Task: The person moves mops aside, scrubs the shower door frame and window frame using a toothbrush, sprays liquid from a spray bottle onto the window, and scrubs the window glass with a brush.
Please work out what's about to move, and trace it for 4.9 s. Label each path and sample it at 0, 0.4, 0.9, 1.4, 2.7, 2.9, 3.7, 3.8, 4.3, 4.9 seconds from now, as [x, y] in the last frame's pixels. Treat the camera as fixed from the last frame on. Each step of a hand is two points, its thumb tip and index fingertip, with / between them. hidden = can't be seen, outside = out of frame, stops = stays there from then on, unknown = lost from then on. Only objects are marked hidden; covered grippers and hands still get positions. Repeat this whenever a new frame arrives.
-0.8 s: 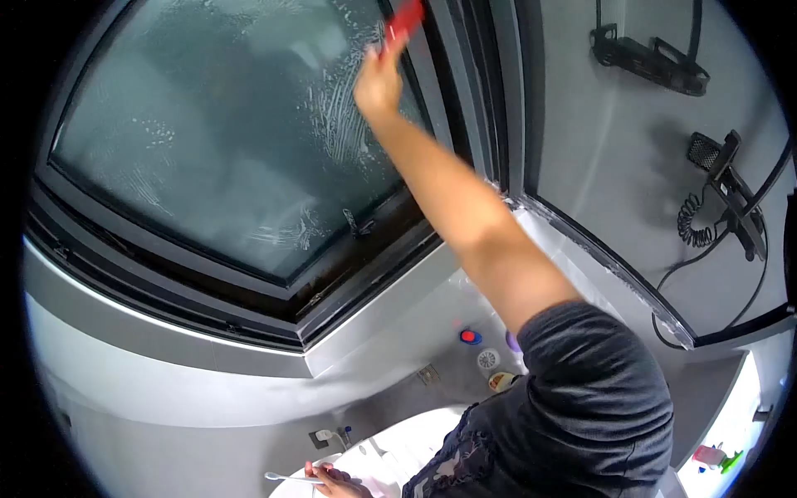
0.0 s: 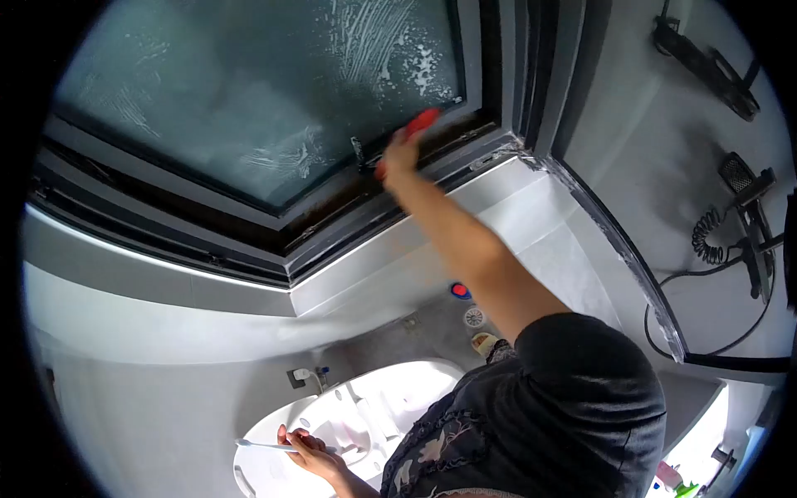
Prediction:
red scrub brush: [407, 137] [412, 116] [439, 95] [368, 143] [436, 25] [423, 125] [320, 155] [306, 198] [212, 188] [264, 193]
pale blue toothbrush: [274, 447] [271, 449] [272, 451] [273, 419] [285, 431] [280, 425] [281, 467] [280, 476] outside [303, 483]
left hand: [286, 435]/[283, 426] [290, 433]/[282, 425] [289, 435]/[281, 428] [290, 409]/[287, 402] [298, 418]/[293, 411] [295, 413]/[290, 406] [293, 452]/[287, 444] [295, 462]/[288, 455] [303, 493]/[300, 488] [312, 471]/[308, 465]
right hand: [396, 132]/[412, 131] [389, 116]/[417, 115] [402, 116]/[432, 98] [387, 141]/[379, 116] [428, 61]/[427, 38] [453, 125]/[419, 125] [308, 170]/[327, 140] [303, 205]/[316, 178] [224, 209]/[211, 180] [295, 203]/[264, 205]

